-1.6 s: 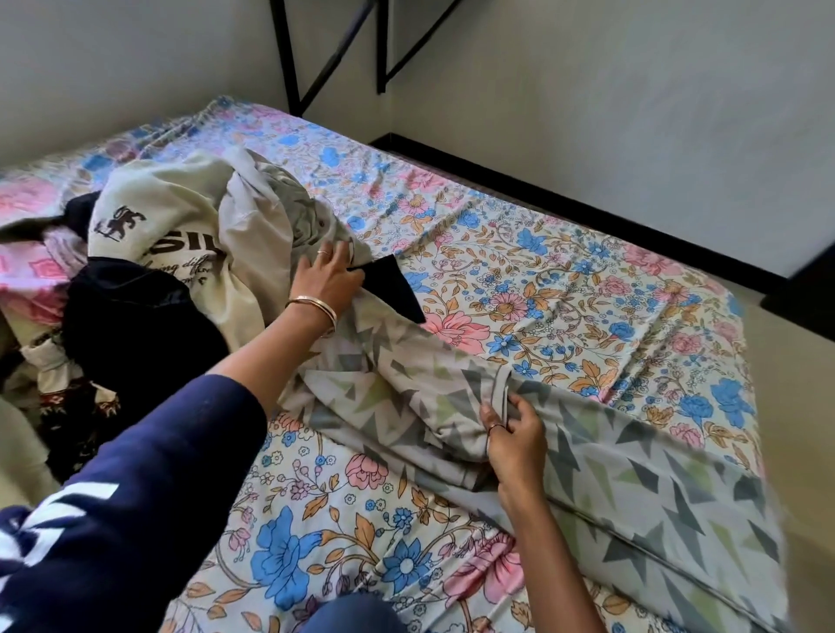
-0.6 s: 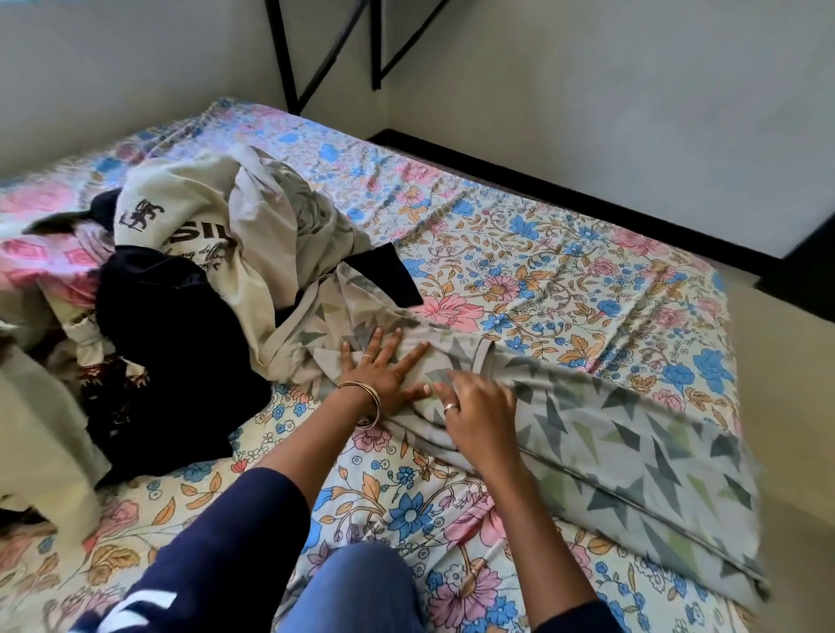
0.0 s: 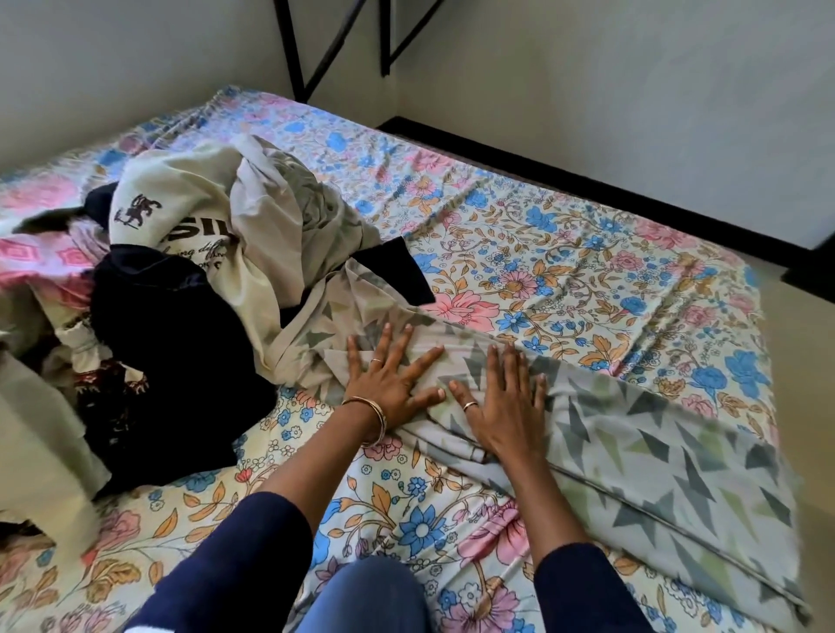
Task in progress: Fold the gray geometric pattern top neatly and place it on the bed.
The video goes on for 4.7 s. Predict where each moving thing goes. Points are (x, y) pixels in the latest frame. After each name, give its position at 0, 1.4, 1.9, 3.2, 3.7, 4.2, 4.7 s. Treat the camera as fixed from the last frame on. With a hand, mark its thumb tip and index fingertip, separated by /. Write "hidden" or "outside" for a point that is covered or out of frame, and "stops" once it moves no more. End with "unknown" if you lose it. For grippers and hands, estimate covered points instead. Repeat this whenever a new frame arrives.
gray geometric pattern polo shirt: (555, 420) (549, 428) (527, 426) (516, 406) (478, 401) (568, 444) (583, 498)
left hand: (444, 386)/(439, 339) outside/(737, 548) (543, 400)/(573, 425) (490, 383)/(515, 325) (452, 394)/(444, 335) (584, 508)/(612, 456) (584, 408)/(600, 430)
right hand: (457, 383)/(496, 342) outside (646, 452)/(639, 428) (619, 477)/(645, 459) (595, 454)/(607, 467) (785, 518)/(785, 496) (687, 409)/(690, 382)

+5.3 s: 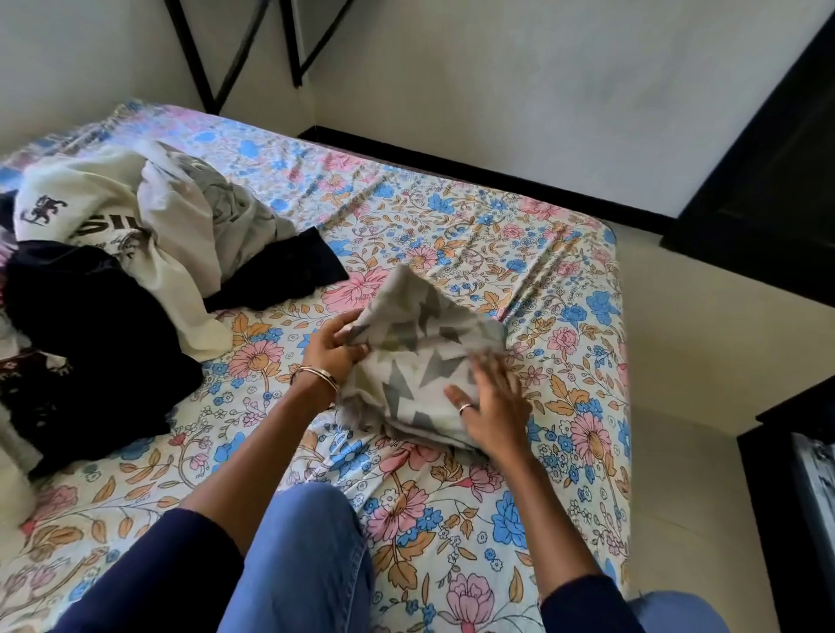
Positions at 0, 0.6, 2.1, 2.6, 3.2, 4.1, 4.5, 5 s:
gray geometric pattern polo shirt: (424, 359) (415, 366) (461, 419) (449, 419) (460, 415) (457, 424) stops
left hand: (364, 353)/(362, 316) (376, 377)/(344, 374) (419, 416)/(392, 394) (396, 397)/(381, 381) (397, 387)/(400, 372) (424, 346)/(432, 338) (435, 359)/(419, 338) (424, 404)/(407, 415)
right hand: (447, 386)/(470, 351) (391, 447)/(422, 370) (516, 412)/(531, 388) (447, 379)/(446, 360) (421, 395)/(414, 388) (483, 365)/(483, 347) (522, 381)/(527, 363) (497, 417)/(505, 440)

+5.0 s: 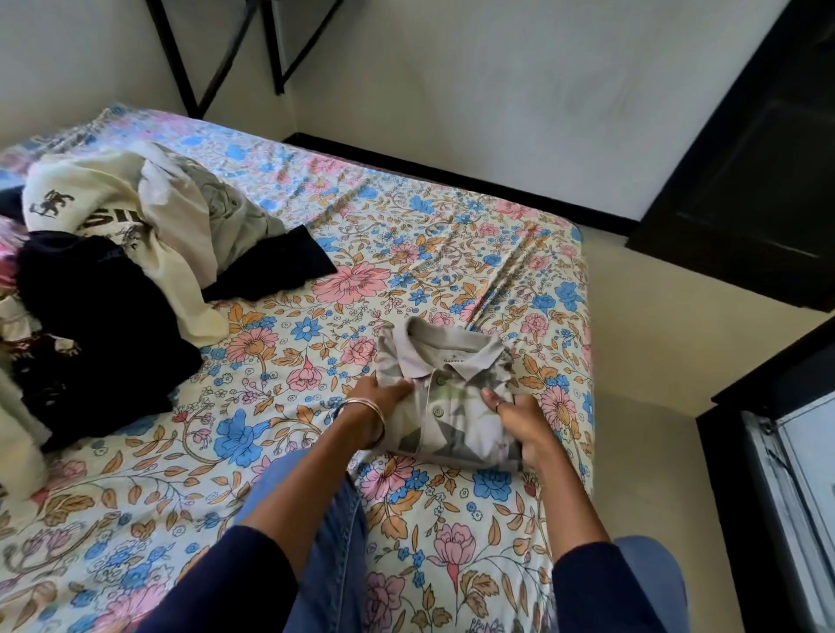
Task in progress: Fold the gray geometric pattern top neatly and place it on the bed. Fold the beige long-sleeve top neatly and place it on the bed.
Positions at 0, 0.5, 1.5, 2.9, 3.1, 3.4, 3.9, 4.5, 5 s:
gray geometric pattern polo shirt: (446, 398) (442, 391) (355, 191) stops
beige top: (174, 209) (174, 209) (174, 209) (205, 179) (219, 216) (279, 147) (433, 291) (428, 282) (419, 290)
left hand: (410, 378)/(395, 389) (405, 347)/(407, 367) (314, 200)/(308, 199) (208, 124)/(204, 109) (231, 135)/(253, 130) (229, 271)/(208, 184) (418, 275)/(427, 284) (217, 184)/(226, 171) (260, 179)/(251, 165)
right hand: (476, 388)/(484, 410) (477, 368)/(485, 354) (383, 205)/(386, 207) (217, 265)/(231, 213) (243, 191)/(240, 184) (350, 10)/(340, 14) (529, 3)/(510, 4) (751, 137)/(826, 70) (720, 198)/(749, 164)

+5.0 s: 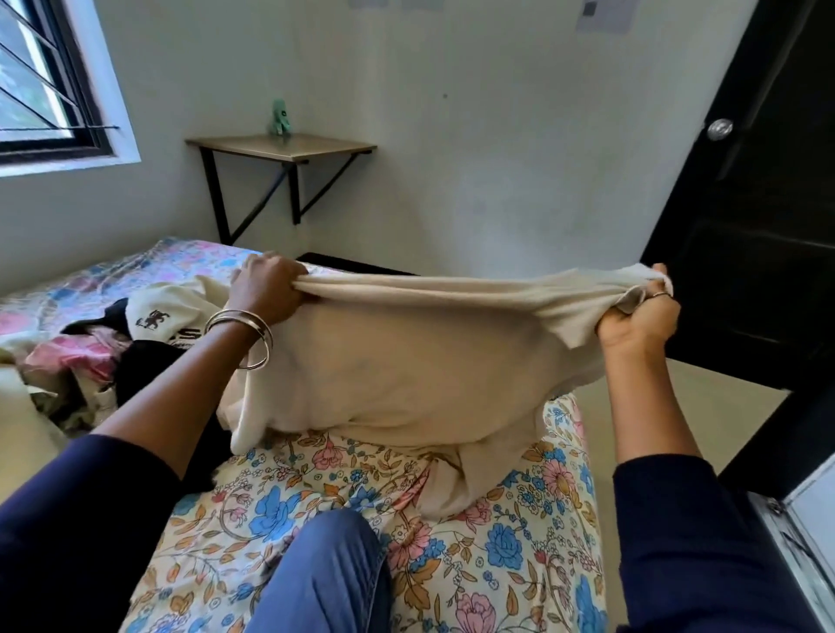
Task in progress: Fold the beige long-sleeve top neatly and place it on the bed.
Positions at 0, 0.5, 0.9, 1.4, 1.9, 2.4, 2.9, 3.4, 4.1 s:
beige top: (431, 365) (408, 438) (397, 435) (424, 430) (420, 414) (418, 314) (442, 354) (365, 446) (379, 457)
left hand: (312, 289)/(305, 280) (454, 424)/(426, 351) (441, 438)/(444, 424) (456, 397)/(462, 364) (448, 325)/(463, 323) (399, 227)/(387, 200) (302, 217)/(291, 223) (363, 362)/(361, 330) (372, 440)/(370, 411)
right hand: (635, 292)/(645, 271) (481, 302)/(463, 316) (535, 427)/(550, 418) (475, 404)/(466, 384) (457, 420)/(461, 371) (601, 250)/(604, 235) (485, 298)/(531, 291) (384, 328)/(371, 319) (407, 409)/(409, 405)

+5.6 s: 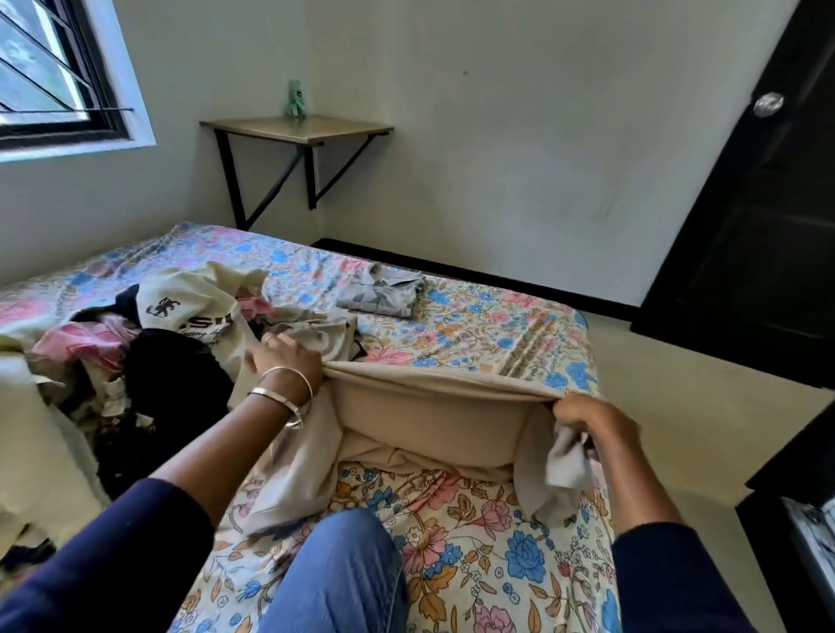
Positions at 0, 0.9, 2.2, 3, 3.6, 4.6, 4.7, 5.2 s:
beige top: (431, 418) (429, 296) (422, 416) (420, 423) (415, 414) (424, 424) (425, 416) (420, 415)
left hand: (310, 364)/(304, 360) (352, 323)/(363, 286) (316, 482)/(321, 455) (412, 452)/(405, 433) (479, 485)/(469, 410) (331, 516)/(347, 495) (324, 516)/(339, 488) (313, 494)/(311, 471)
right hand: (560, 419)/(559, 440) (597, 350)/(605, 325) (511, 538)/(517, 506) (604, 483)/(598, 469) (581, 444)/(583, 445) (495, 533)/(496, 530) (510, 519)/(506, 520) (615, 564)/(609, 537)

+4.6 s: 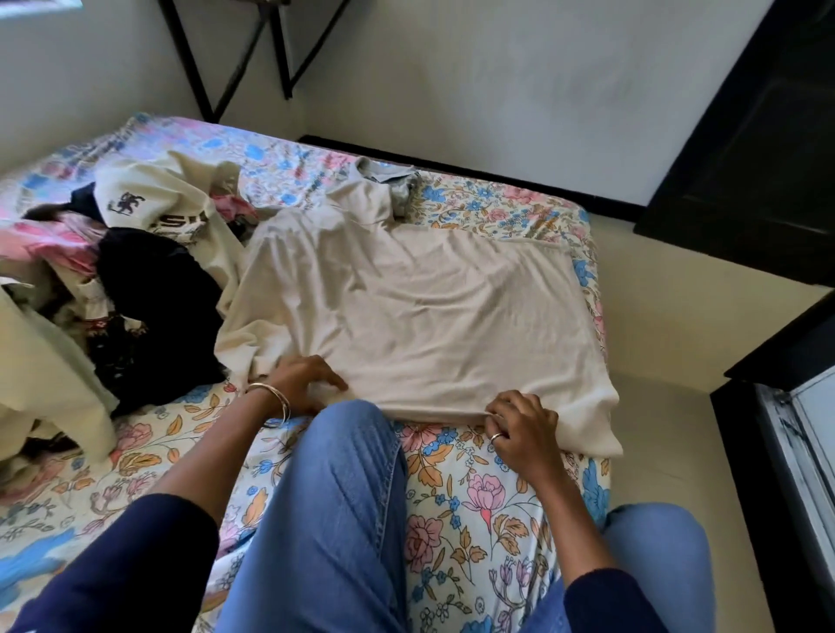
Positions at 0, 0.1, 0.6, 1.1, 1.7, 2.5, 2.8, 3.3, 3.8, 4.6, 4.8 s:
beige top: (417, 320) (418, 312) (413, 311) (419, 277) (421, 284) (425, 282) (423, 283) (425, 280) (427, 276) (402, 263) (407, 260)
left hand: (329, 407)/(344, 389) (323, 407)/(336, 383) (311, 389)/(306, 368) (290, 248)/(293, 238) (313, 318)/(303, 327) (334, 286)/(321, 245) (305, 259)/(308, 251) (286, 227)/(287, 231) (279, 226)/(280, 218) (270, 254)/(256, 256) (257, 223)/(255, 225)
right hand: (487, 417)/(488, 414) (501, 404)/(498, 405) (597, 439)/(594, 417) (596, 313)/(594, 301) (564, 358)/(595, 382) (551, 325)/(546, 313) (561, 301)/(551, 290) (554, 296)/(551, 282) (377, 289)/(372, 285) (312, 235)/(321, 226) (329, 213)/(336, 205)

